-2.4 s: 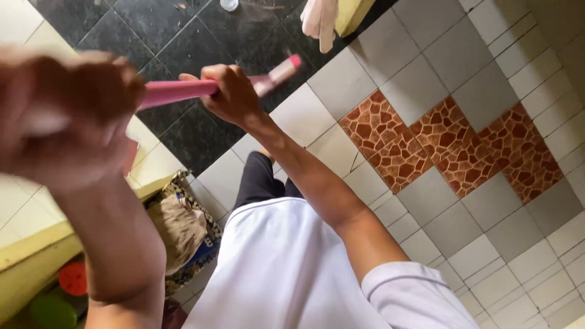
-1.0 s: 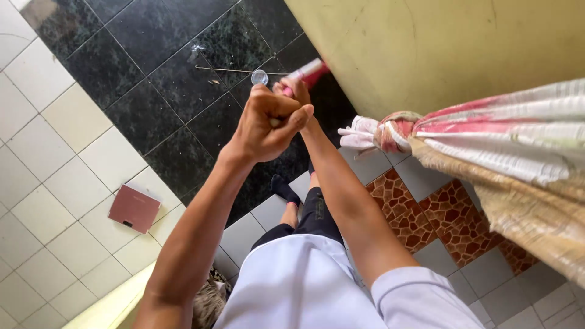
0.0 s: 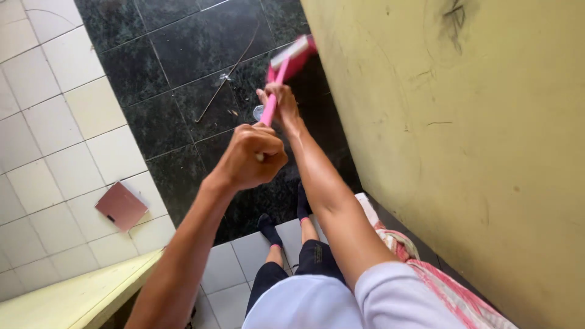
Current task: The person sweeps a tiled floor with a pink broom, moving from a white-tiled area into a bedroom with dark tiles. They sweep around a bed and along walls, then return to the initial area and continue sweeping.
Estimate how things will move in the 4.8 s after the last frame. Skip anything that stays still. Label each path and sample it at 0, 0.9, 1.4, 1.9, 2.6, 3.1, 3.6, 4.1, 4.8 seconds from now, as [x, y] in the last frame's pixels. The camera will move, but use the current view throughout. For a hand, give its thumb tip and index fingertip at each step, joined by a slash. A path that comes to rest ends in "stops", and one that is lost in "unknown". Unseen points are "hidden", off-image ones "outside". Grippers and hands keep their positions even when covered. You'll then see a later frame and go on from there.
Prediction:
pink broom: [272, 99] [184, 183] [210, 247] [218, 217] [124, 297] outside [228, 234] outside [200, 246]
long thin stick: [229, 74] [164, 175] stops
left hand: [273, 149]/[254, 163] [11, 296]/outside [88, 308]/[127, 305] [180, 289]/[178, 305] outside outside [229, 305]/[243, 310] outside outside/[213, 327]
right hand: [258, 89]/[270, 98] [213, 145]/[214, 149] [239, 212]/[247, 223] [222, 190]/[236, 200] [167, 282]/[184, 260] [244, 297]/[254, 298] [240, 210]/[240, 204] outside/[198, 321] [217, 229]/[232, 218]

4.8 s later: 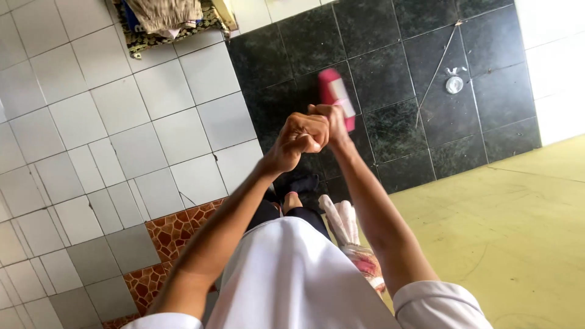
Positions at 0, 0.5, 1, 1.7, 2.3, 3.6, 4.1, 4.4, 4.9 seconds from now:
pink broom: [331, 111] [362, 11] [307, 65] [345, 62] [333, 21] outside outside outside outside
left hand: [319, 147]/[309, 151] [293, 103]/[286, 72] [298, 88]/[291, 95] [350, 69]/[347, 78] [335, 43]/[325, 43] [285, 13]/[279, 20] outside outside [243, 7]/[237, 6]
right hand: [309, 108]/[322, 124] [338, 16]/[352, 40] outside [337, 32]/[346, 48] outside outside outside outside outside

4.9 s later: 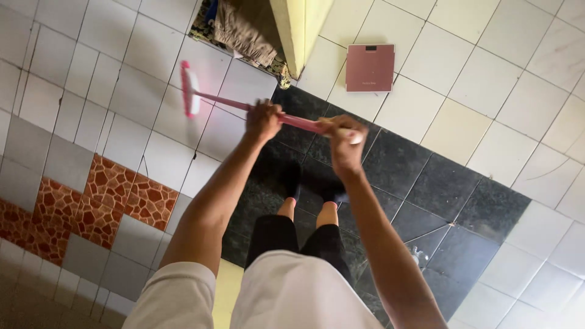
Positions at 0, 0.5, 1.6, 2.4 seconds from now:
pink broom: [283, 119] [337, 134] [480, 170] outside
left hand: [284, 116]/[280, 112] [341, 132]/[337, 132] [457, 163]/[446, 161] [493, 105]/[482, 88]
right hand: [339, 122]/[328, 137] [390, 156]/[383, 159] [584, 204]/[584, 214] outside

